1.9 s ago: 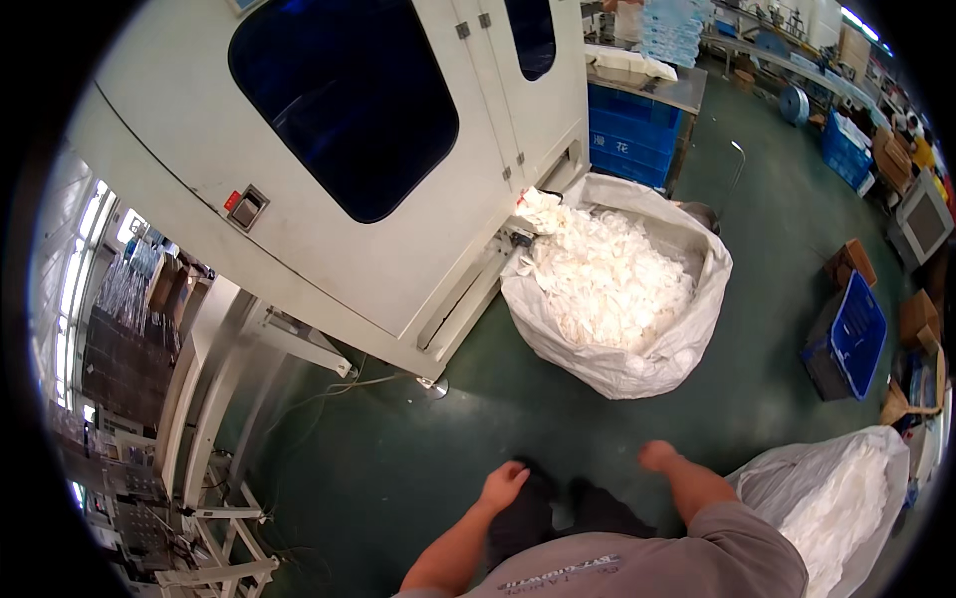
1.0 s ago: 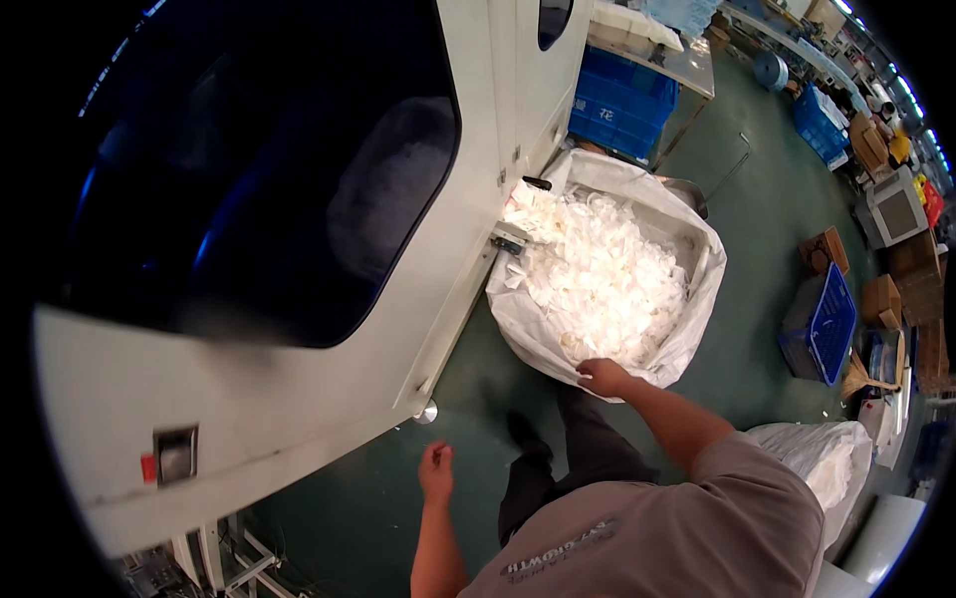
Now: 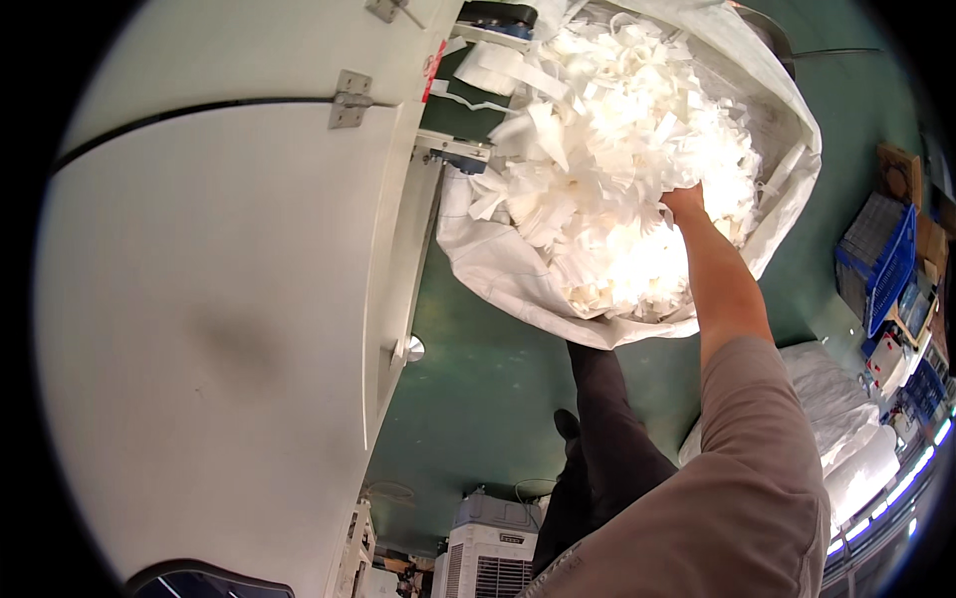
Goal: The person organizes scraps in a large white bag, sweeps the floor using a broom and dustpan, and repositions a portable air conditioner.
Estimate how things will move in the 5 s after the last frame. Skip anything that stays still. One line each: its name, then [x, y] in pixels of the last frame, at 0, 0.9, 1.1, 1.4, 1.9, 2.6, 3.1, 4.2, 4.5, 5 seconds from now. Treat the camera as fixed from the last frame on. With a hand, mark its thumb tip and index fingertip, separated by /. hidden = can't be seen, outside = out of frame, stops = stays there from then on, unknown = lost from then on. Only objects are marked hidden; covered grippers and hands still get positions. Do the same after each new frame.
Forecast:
large white woven bag: [635, 167] [635, 167] [635, 167] [635, 167] [635, 167] [635, 167] [635, 167] [622, 198] [639, 205] [627, 205]
pile of white scraps: [620, 157] [633, 152] [633, 152] [633, 152] [633, 152] [640, 157] [629, 156] [605, 167] stops
left hand: [540, 551]/[538, 552] [543, 452]/[521, 417] [549, 440]/[518, 398] [535, 434]/[506, 398] [541, 438]/[518, 398] [541, 440]/[519, 399] [532, 436]/[510, 396] [596, 394]/[600, 354] [575, 403]/[569, 389] [576, 388]/[580, 372]
right hand: [656, 200]/[657, 175] [529, 185]/[525, 135] [477, 131]/[464, 82] [410, 119]/[397, 86] [491, 144]/[478, 109] [491, 135]/[481, 105] [589, 231]/[589, 192] [663, 371]/[661, 371] [655, 394]/[656, 386] [649, 296]/[664, 257]

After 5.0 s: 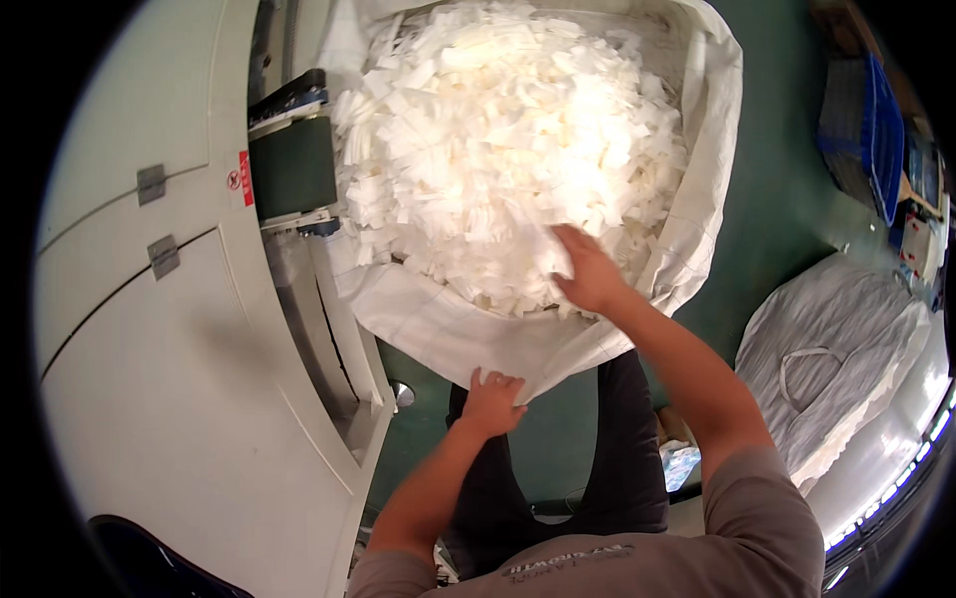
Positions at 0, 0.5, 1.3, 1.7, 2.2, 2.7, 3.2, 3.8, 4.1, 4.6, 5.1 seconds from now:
large white woven bag: [523, 187] [518, 202] [528, 198] [531, 196] [536, 187] [526, 201] [527, 217] [538, 207] [530, 219] [528, 205] [547, 190]
pile of white scraps: [505, 157] [509, 159] [543, 164] [535, 163] [541, 161] [537, 165] [553, 175] [556, 163] [540, 163] [540, 163] [561, 176]
left hand: [518, 401]/[519, 382] [432, 273]/[424, 255] [408, 299]/[395, 284] [426, 306]/[414, 304] [426, 311]/[412, 311] [408, 254]/[405, 233] [371, 259]/[358, 226] [377, 255]/[362, 224] [379, 210]/[350, 183] [486, 375]/[479, 335] [534, 423]/[541, 400]
right hand: [557, 279]/[561, 229] [415, 215]/[427, 204] [609, 162]/[623, 157] [582, 194]/[588, 169] [660, 253]/[663, 248] [434, 209]/[412, 196] [555, 201]/[560, 188] [607, 246]/[605, 229] [512, 379]/[502, 359] [510, 349]/[510, 338] [620, 162]/[646, 148]

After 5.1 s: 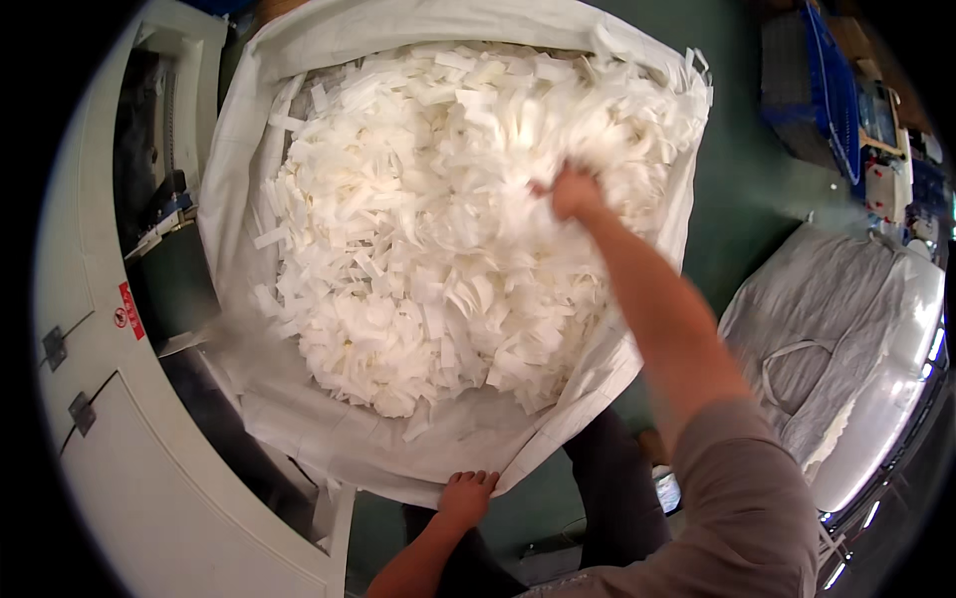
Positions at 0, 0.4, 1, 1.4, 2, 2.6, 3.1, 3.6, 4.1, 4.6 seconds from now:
large white woven bag: [448, 247] [479, 223] [491, 240] [491, 240] [535, 188] [619, 181] [595, 173] [565, 166] [541, 189] [504, 225]
pile of white scraps: [463, 224] [486, 224] stops
left hand: [489, 498]/[493, 473] [536, 485]/[519, 457] [535, 532]/[527, 524] [553, 567]/[548, 557] [798, 392]/[784, 378] [788, 395]/[772, 385] [703, 309]/[661, 284] [740, 366]/[719, 353] [742, 376]/[721, 357] [730, 435]/[716, 424]
right hand: [531, 191]/[562, 166] [591, 258]/[586, 204] [713, 398]/[711, 404] [730, 292]/[728, 297] [686, 148]/[694, 168] [775, 221]/[776, 221] [711, 183]/[692, 163] [644, 18]/outside [786, 205]/[783, 211] [819, 296]/[815, 301]

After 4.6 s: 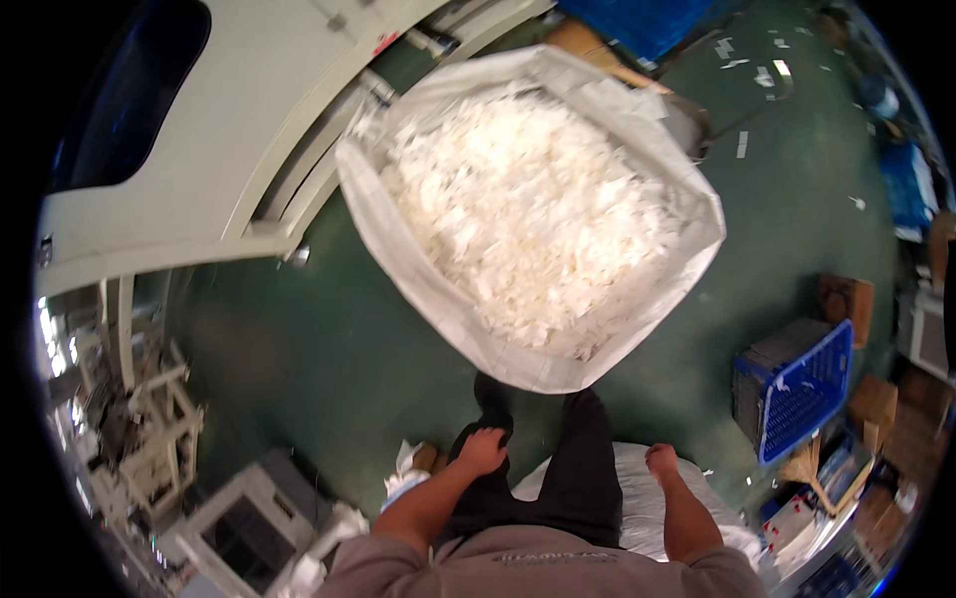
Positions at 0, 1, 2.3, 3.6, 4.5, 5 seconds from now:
left hand: [503, 449]/[502, 433] [429, 527]/[431, 525] [381, 537]/[391, 535] [281, 533]/[280, 530] [280, 534]/[281, 532] [303, 520]/[308, 522]
right hand: [649, 456]/[644, 457] [570, 355]/[570, 359] [319, 382]/[324, 378] [262, 488]/[265, 491] [267, 498]/[270, 501] [297, 500]/[301, 497]

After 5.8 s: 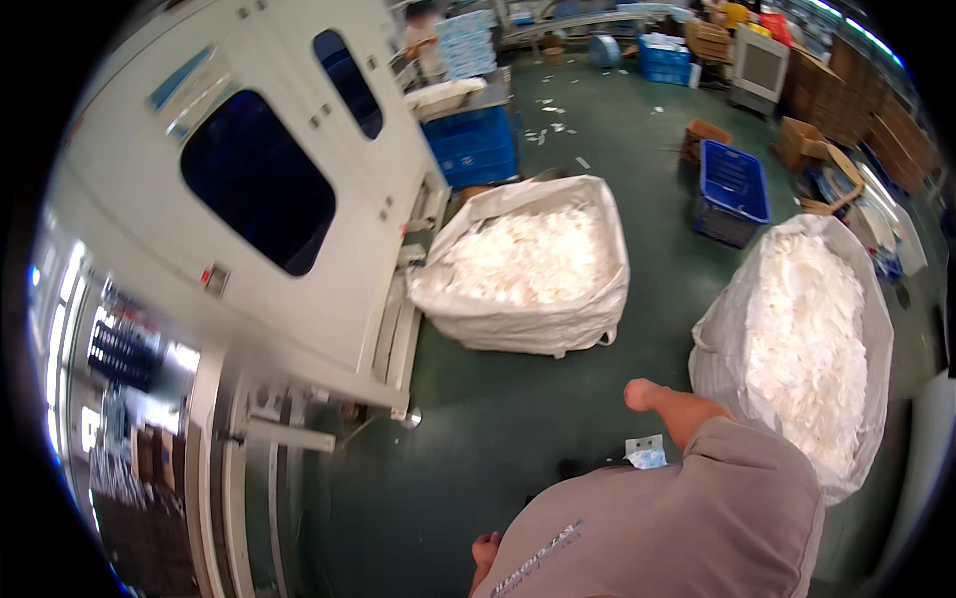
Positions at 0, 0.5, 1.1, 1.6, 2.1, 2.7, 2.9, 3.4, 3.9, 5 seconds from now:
straw broom: [475, 191] [475, 191] [475, 191] [475, 191] [475, 191] [475, 191] [475, 191] [475, 191] [475, 191] [499, 197]
long-handled metal dustpan: [553, 175] [553, 175] [553, 175] [553, 175] [553, 175] [553, 175] [553, 175] [553, 175] [549, 179] [596, 186]
left hand: [496, 534]/[492, 535] [494, 441]/[486, 439] [598, 257]/[593, 260] [603, 265]/[597, 274] [614, 190]/[609, 196] [588, 183]/[584, 191] [591, 185]/[588, 195] [586, 159]/[587, 166] [573, 134]/[573, 141] [615, 121]/[617, 120]
right hand: [631, 401]/[632, 402] [686, 441]/[686, 443] [702, 383]/[701, 386] [755, 268]/[754, 271] [718, 242]/[718, 249] [681, 154]/[681, 158] [674, 143]/[674, 147] [604, 109]/[605, 111] [556, 124]/[552, 123] [551, 170]/[548, 175]

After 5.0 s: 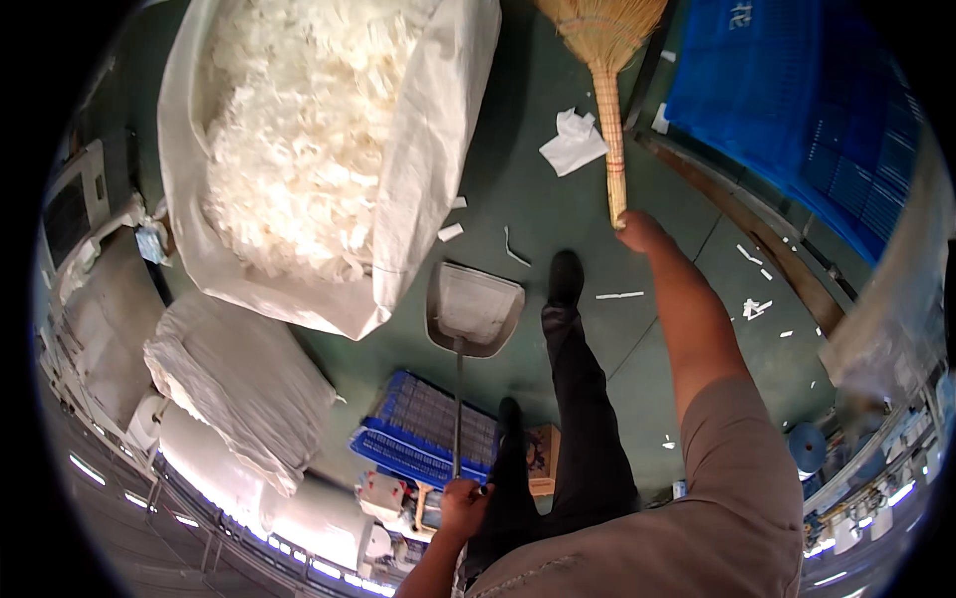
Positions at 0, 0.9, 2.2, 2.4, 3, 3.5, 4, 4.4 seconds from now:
straw broom: [603, 67] [579, 208] [631, 483] [641, 487] [642, 523] [649, 508] [732, 478] [749, 503]
long-handled metal dustpan: [474, 309] [501, 314] [417, 331] [431, 311] [635, 309] [717, 361] [758, 361] [776, 376]
left hand: [488, 489]/[476, 495] [460, 489]/[453, 484] [396, 439]/[388, 432] [409, 431]/[398, 423] [622, 480]/[614, 474] [733, 485]/[738, 478] [777, 472]/[782, 464] [788, 476]/[789, 471]
right hand: [619, 235]/[619, 220] [610, 373]/[631, 334] [591, 523]/[608, 509] [591, 521]/[605, 509] [615, 531]/[616, 526] [649, 512]/[647, 508] [712, 512]/[712, 508] [735, 521]/[736, 517]

